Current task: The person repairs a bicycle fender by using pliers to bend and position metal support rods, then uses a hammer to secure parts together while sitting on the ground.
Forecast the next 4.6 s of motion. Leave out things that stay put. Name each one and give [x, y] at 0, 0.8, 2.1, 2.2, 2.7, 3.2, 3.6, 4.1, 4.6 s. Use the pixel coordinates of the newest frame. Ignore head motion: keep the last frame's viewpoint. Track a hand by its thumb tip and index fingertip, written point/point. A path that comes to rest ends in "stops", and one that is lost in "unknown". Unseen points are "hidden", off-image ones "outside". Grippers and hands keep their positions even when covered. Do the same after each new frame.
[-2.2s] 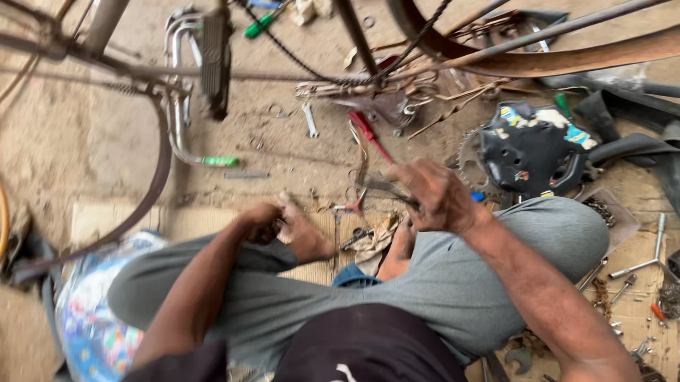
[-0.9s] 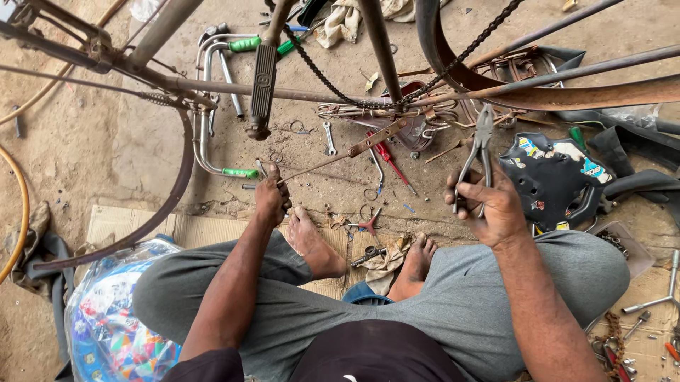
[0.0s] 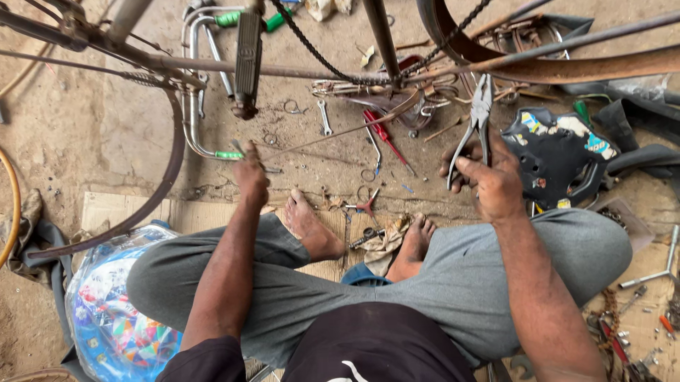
steel pliers: [475, 127] [487, 128] [470, 176] [471, 178] [499, 248] [475, 279] [469, 267] [470, 254] [458, 249]
long rusty metal rod with end brackets: [327, 138] [314, 177] [339, 141] [342, 143] [369, 207] [355, 221] [356, 219] [358, 227] [360, 239]
left hand: [249, 145]/[258, 165] [253, 160]/[246, 172] [216, 140]/[233, 154] [215, 140]/[232, 156] [240, 189]/[253, 197] [234, 205]/[244, 213] [234, 215]/[246, 211] [223, 244]/[247, 212] [240, 269]/[243, 234]
right hand: [462, 162]/[463, 130] [472, 154]/[477, 122] [450, 200]/[448, 184] [453, 207]/[463, 175] [475, 269]/[479, 247] [455, 298]/[461, 275] [451, 290]/[474, 262] [439, 275]/[445, 255] [434, 270]/[431, 260]

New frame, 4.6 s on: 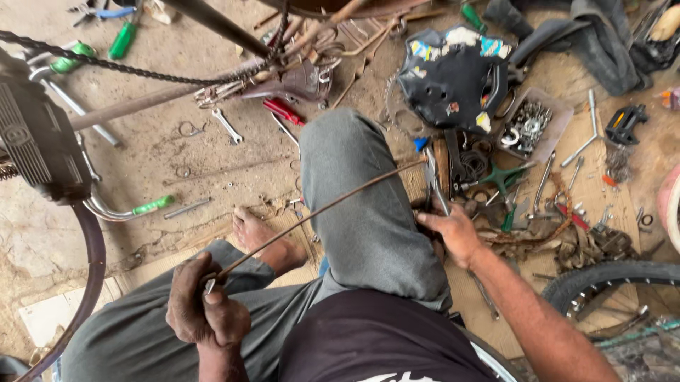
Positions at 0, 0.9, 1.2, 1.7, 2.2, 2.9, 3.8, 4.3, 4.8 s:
steel pliers: [435, 183] [423, 172] [424, 163] [415, 242] [407, 313] [435, 226] [474, 193] [442, 211] [442, 205]
long rusty metal rod with end brackets: [322, 210] [310, 178] [349, 182] [330, 280] [310, 325] [339, 238] [319, 205] [323, 206] [332, 213]
left hand: [206, 288]/[203, 253] [174, 212]/[209, 213] [233, 260]/[234, 231] [264, 315]/[259, 306] [277, 257]/[272, 276] [225, 196]/[233, 217] [189, 199]/[211, 213] [179, 215]/[203, 223] [181, 256]/[208, 234]
right hand: [419, 212]/[415, 204] [407, 196]/[409, 186] [413, 191]/[406, 183] [424, 217]/[414, 197] [393, 291]/[395, 243] [424, 181]/[431, 174] [456, 220]/[457, 197] [436, 238]/[447, 201] [426, 226]/[432, 204]

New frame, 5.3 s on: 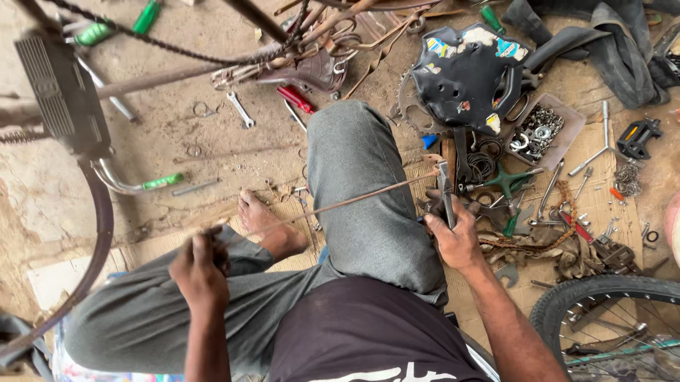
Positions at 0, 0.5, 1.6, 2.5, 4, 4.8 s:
steel pliers: [445, 194] [429, 191] [433, 176] [428, 175] hidden hidden
long rusty metal rod with end brackets: [331, 207] [327, 203] [310, 194] [318, 180] [278, 158] hidden
left hand: [197, 235]/[221, 235] [224, 218]/[240, 245] [175, 248]/[171, 226] [198, 192]/[217, 213] [113, 197]/[120, 189] unknown
right hand: [429, 218]/[431, 196] [426, 201]/[430, 186] [421, 209]/[415, 208] [427, 179]/[429, 169] [448, 206]/[455, 196] [498, 235]/[505, 230]

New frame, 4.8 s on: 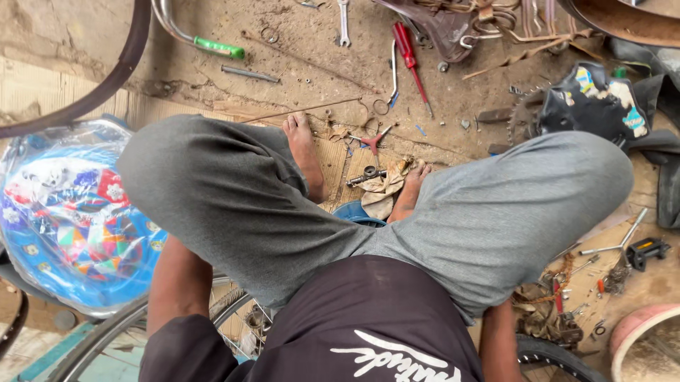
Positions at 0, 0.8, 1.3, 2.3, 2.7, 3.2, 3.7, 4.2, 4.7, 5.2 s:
hammer with wooden handle: hidden [385, 88] [376, 101] [378, 82] [366, 93] [380, 98] [375, 91] [369, 97] [377, 86] [375, 81]
right hand: [495, 261]/[500, 259] [385, 109]/[396, 80] [380, 122]/[387, 93] [378, 102]/[388, 77] [371, 113]/[375, 87] [380, 116]/[394, 94] [377, 111]/[389, 85] [376, 120]/[381, 93] [384, 109]/[391, 80] [383, 104]/[391, 79]

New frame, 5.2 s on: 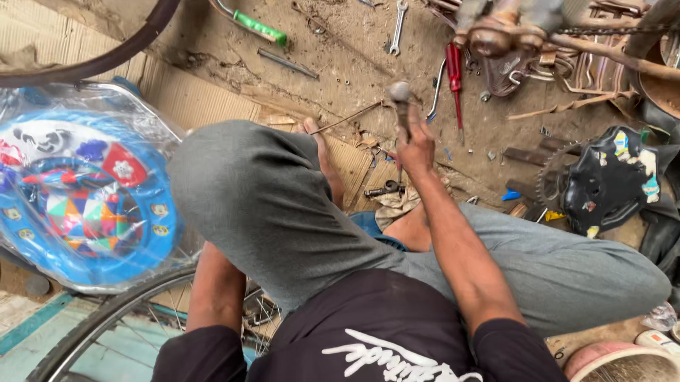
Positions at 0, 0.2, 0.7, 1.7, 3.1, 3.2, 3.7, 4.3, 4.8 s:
long rusty metal rod with end brackets: hidden hidden hidden hidden hidden hidden [224, 56] [421, 168] [428, 188]
hammer with wooden handle: [402, 112] [401, 115] [411, 119] [400, 122] [396, 113] [398, 97] [400, 103] stops
right hand: [401, 132]/[413, 109] [401, 131]/[409, 105] [405, 133]/[419, 114] [398, 139]/[410, 113] [395, 125]/[403, 101] [394, 109]/[396, 92] [556, 163]/[567, 122] [427, 233]/[448, 228] [432, 200]/[444, 206]

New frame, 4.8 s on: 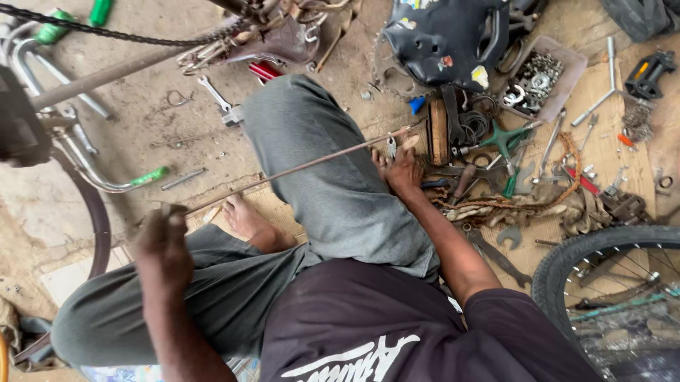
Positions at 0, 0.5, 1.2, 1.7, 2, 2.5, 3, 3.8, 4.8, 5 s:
steel pliers: [392, 152] [425, 159] [429, 157] [427, 162] [424, 156] [419, 168] [381, 162] [473, 113] [368, 9] [356, 18]
long rusty metal rod with end brackets: [291, 171] [290, 168] [298, 173] [300, 181] [297, 171] [295, 163] [289, 182] [366, 217] [264, 118] [257, 128]
left hand: [176, 214]/[184, 211] [181, 213]/[178, 206] [191, 222]/[182, 210] [178, 261]/[187, 222] [154, 245]/[168, 202] [148, 172]/[195, 184] [195, 198]/[218, 215] [28, 314]/[94, 282] [217, 205]/[188, 222] [167, 272]/[143, 266]
right hand: [381, 159]/[398, 154] [420, 165]/[430, 151] [426, 190]/[430, 157] [423, 205]/[429, 158] [412, 194]/[408, 174] [399, 195]/[399, 179] [388, 161]/[385, 140] [482, 163]/[459, 151] [378, 69]/[372, 46] [369, 78]/[357, 64]

